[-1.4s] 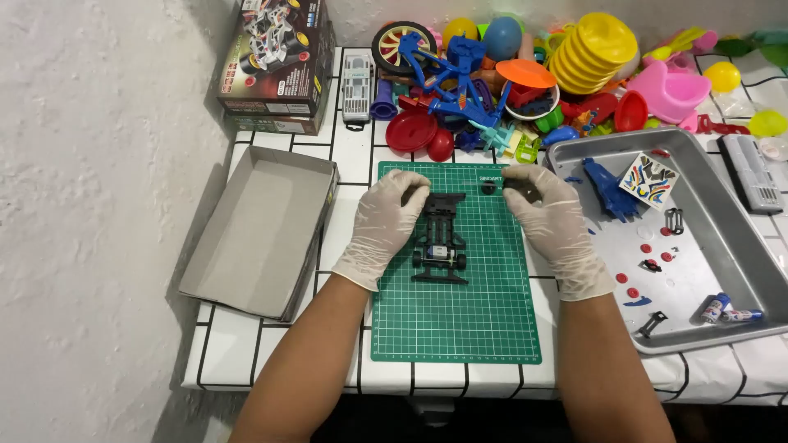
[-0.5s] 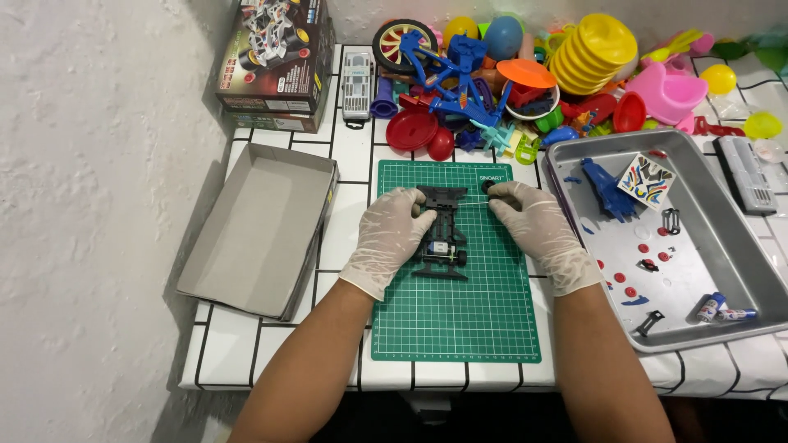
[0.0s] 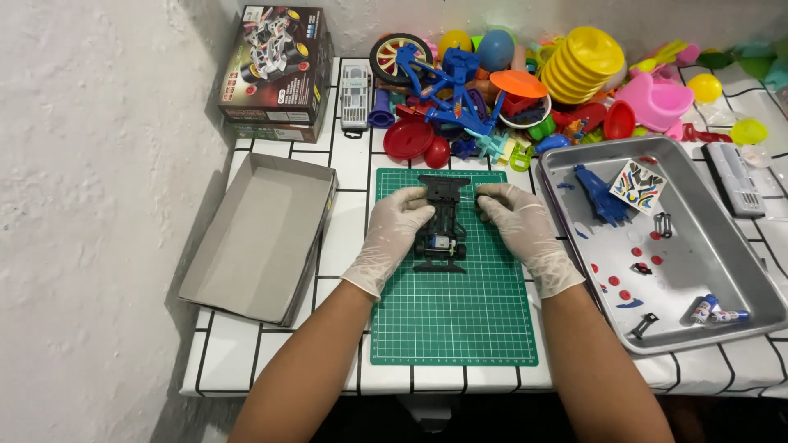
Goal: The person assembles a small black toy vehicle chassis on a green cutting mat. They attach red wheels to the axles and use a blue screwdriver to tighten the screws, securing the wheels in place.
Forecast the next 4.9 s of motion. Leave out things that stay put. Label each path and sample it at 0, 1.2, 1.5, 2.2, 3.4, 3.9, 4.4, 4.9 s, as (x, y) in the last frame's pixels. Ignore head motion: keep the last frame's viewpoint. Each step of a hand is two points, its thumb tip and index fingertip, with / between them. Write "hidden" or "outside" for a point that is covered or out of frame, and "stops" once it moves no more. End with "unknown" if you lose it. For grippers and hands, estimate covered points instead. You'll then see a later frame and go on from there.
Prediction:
black toy car chassis: (442, 225) (442, 224) (446, 223) (434, 231) (415, 180) (415, 181) (416, 181) (422, 181)
metal axle with black wheel: (481, 201) (467, 194) (465, 193) hidden hidden hidden hidden hidden
left hand: (436, 209)/(427, 189) (441, 203)/(433, 187) (444, 203)/(435, 188) (419, 177)/(454, 201) (421, 189)/(416, 165) (432, 193)/(425, 172) (434, 192)/(429, 175) (443, 190)/(440, 173)
right hand: (479, 199)/(474, 188) (468, 197)/(466, 187) (468, 193)/(465, 191) (445, 213)/(438, 196) (450, 219)/(448, 180) (444, 215)/(440, 196) stops

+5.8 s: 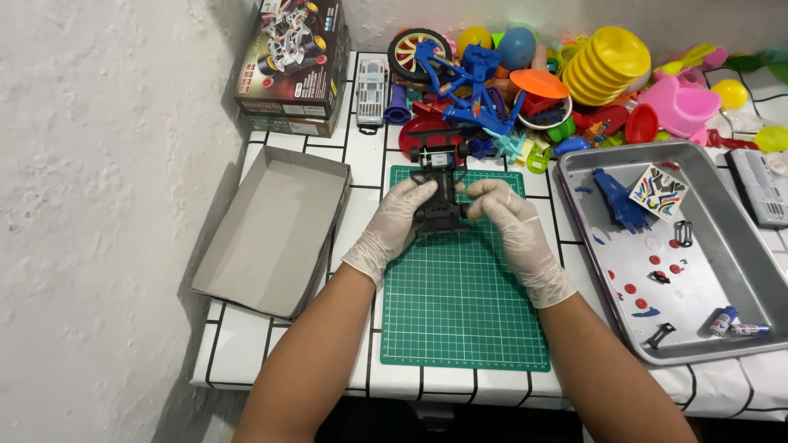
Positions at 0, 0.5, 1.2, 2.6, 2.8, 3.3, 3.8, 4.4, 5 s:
black toy car chassis: (438, 183) (438, 181) (440, 181) (448, 187) (445, 183) (446, 185) (457, 225) (451, 176) (445, 200)
small black wheel: (465, 210) (465, 208) (465, 207) (459, 219) (462, 209) (463, 213) (455, 262) (441, 212) (427, 165)
left hand: (447, 182)/(446, 174) (443, 178)/(444, 168) (442, 185)/(445, 168) (459, 202)/(459, 172) (451, 196)/(453, 170) (445, 190)/(451, 172) (456, 204)/(473, 210) (422, 168)/(429, 146) (440, 180)/(454, 170)
right hand: (480, 199)/(469, 212) (472, 208)/(473, 184) (469, 208)/(474, 194) (444, 230)/(447, 208) (448, 226)/(452, 197) (455, 218)/(460, 195) (486, 197)/(486, 183) (479, 199)/(486, 199) (480, 199)/(482, 174)

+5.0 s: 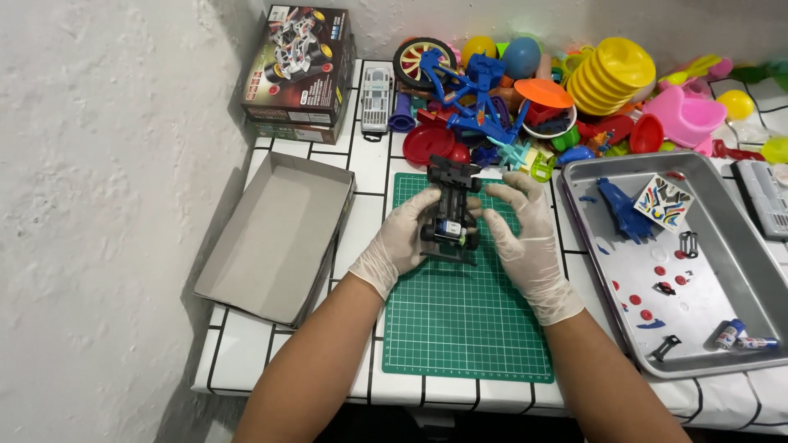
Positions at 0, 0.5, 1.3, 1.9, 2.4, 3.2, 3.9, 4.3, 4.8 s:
black toy car chassis: (452, 210) (459, 218) (469, 245) (470, 247) (458, 232) (460, 227) (460, 232) (446, 239) (461, 263)
small black wheel: (435, 176) (446, 183) hidden hidden (447, 193) (446, 193) (450, 197) (427, 209) (449, 230)
metal axle with black wheel: (475, 185) (482, 195) (471, 209) (472, 211) (480, 211) (478, 204) (481, 211) (463, 212) (484, 239)
left hand: (447, 191)/(461, 181) (451, 202)/(458, 185) (475, 226)/(481, 212) (474, 229)/(481, 214) (456, 212)/(467, 195) (456, 212)/(466, 197) (456, 211)/(453, 211) (453, 230)/(442, 229) (454, 254)/(442, 243)
right hand: (487, 211)/(489, 186) (472, 219)/(467, 196) (478, 227)/(478, 193) (475, 225)/(478, 191) (539, 192)/(540, 198) (559, 196)/(550, 195) (553, 198)/(543, 191) (538, 201)/(528, 188) (542, 306)/(534, 299)

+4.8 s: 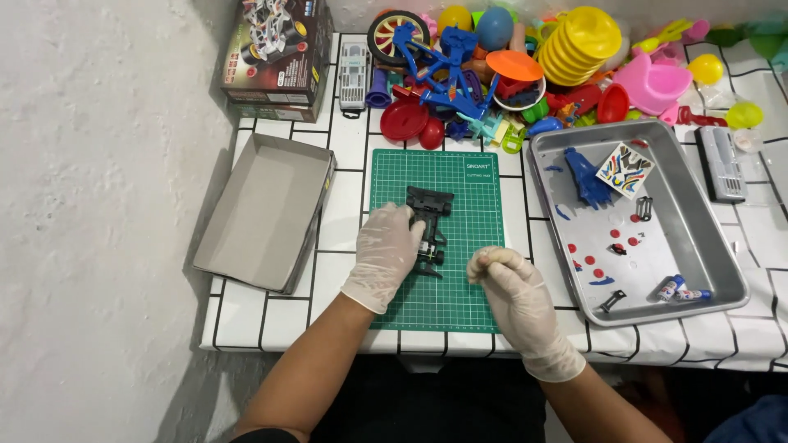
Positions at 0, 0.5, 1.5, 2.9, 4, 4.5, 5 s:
left hand: (420, 224)/(410, 214) (486, 303)/(488, 298) (481, 305)/(484, 295) (416, 287)/(393, 240) (414, 271)/(412, 233) (422, 266)/(403, 229) (427, 272)/(399, 226)
right hand: (490, 268)/(483, 262) (496, 313)/(488, 305) (498, 326)/(487, 305) (483, 302)/(497, 250) (456, 276)/(458, 251) (479, 270)/(486, 265) (481, 268)/(488, 245)

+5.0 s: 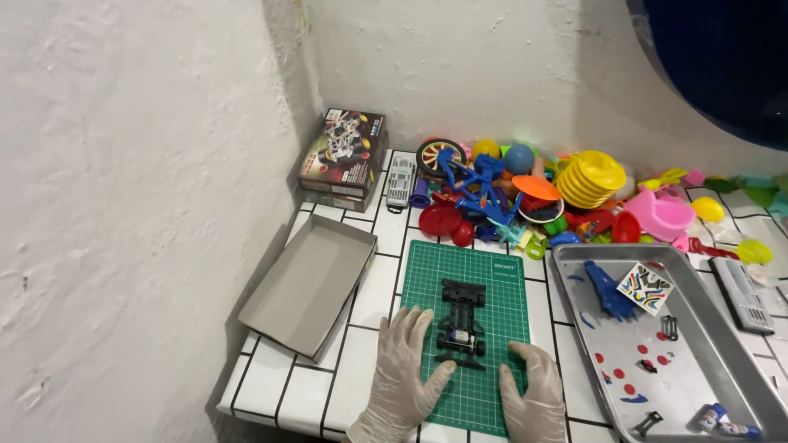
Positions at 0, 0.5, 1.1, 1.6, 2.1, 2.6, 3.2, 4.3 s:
black slotted plastic clip: (669, 327) (669, 327) (669, 327) (669, 327) (669, 327) (670, 325) (662, 295) (459, 301)
left hand: (453, 358)/(429, 311) (454, 360)/(427, 313) (455, 360)/(428, 313) (454, 359)/(429, 313) (454, 357)/(429, 313) (457, 361)/(431, 314) (430, 338)/(417, 305) (445, 302)/(461, 295)
right hand: (505, 368)/(513, 345) (505, 370)/(508, 348) (505, 370)/(506, 349) (525, 380)/(531, 356) (695, 358)/(704, 346) (662, 328)/(676, 343) (660, 302)/(662, 296) (466, 314)/(463, 302)

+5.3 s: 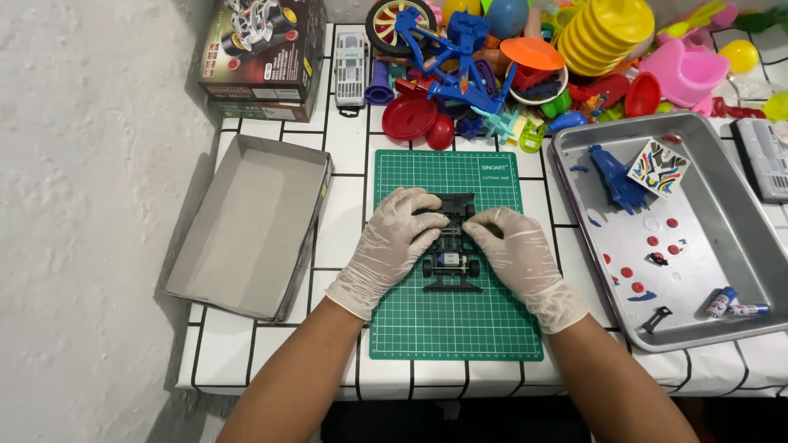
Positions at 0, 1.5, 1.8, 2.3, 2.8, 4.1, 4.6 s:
left hand: (440, 229)/(446, 224) (420, 218)/(430, 200) (423, 220)/(428, 202) (423, 223)/(429, 201) (423, 223)/(430, 202) (424, 221)/(429, 199) (442, 229)/(421, 236)
right hand: (466, 224)/(468, 223) (497, 216)/(491, 197) (482, 228)/(477, 209) (482, 229)/(477, 210) (483, 227)/(481, 198) (490, 218)/(485, 195) (691, 246)/(682, 240)

